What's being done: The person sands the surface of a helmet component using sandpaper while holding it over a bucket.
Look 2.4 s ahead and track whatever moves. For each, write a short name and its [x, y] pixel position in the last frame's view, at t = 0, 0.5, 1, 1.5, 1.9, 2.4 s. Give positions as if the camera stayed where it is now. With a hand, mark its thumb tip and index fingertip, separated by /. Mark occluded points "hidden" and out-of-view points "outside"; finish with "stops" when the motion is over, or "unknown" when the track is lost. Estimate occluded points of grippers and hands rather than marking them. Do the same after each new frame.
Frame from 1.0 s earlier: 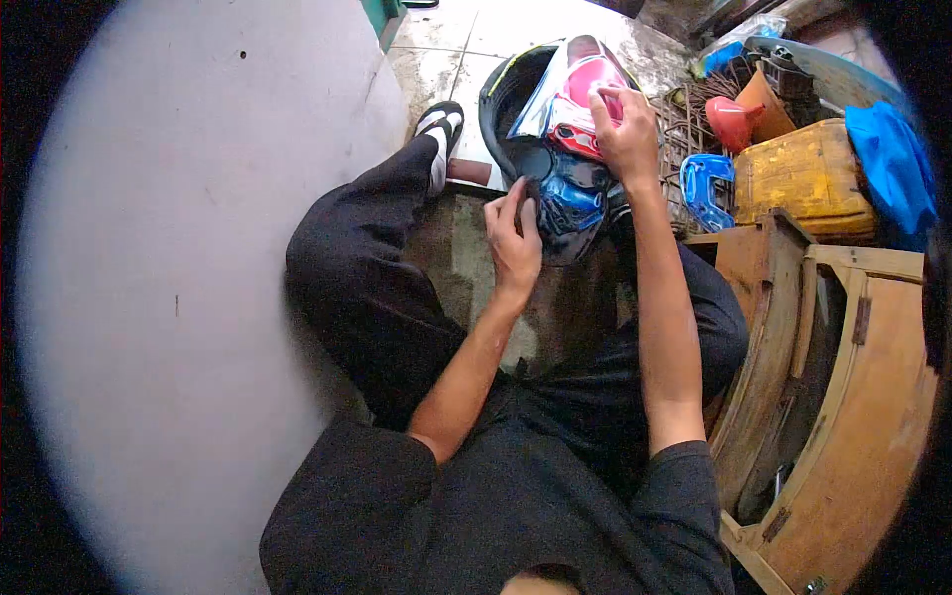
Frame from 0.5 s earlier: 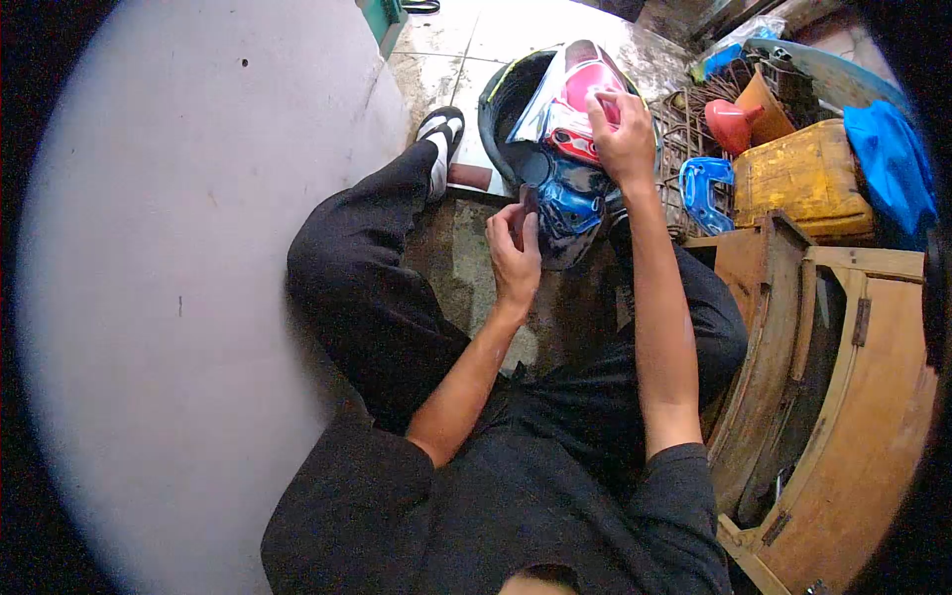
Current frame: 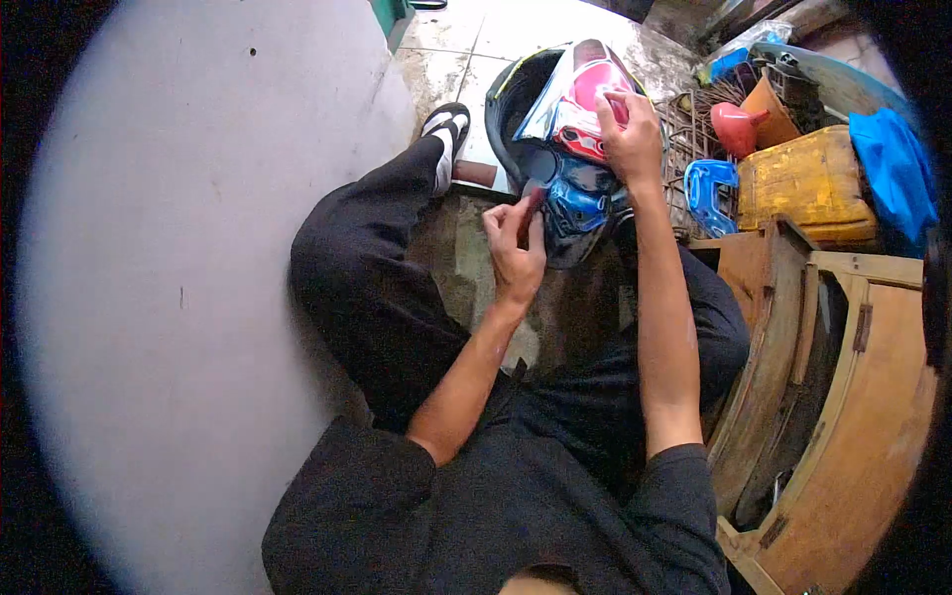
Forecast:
folded piece of sandpaper: [531, 202] [530, 204] [533, 208] [552, 180] [547, 177] [539, 213]
left hand: [537, 217]/[529, 193] [549, 219]/[531, 186] [551, 222]/[534, 184] [555, 200]/[554, 178] [553, 205]/[554, 170] [555, 232]/[545, 190]

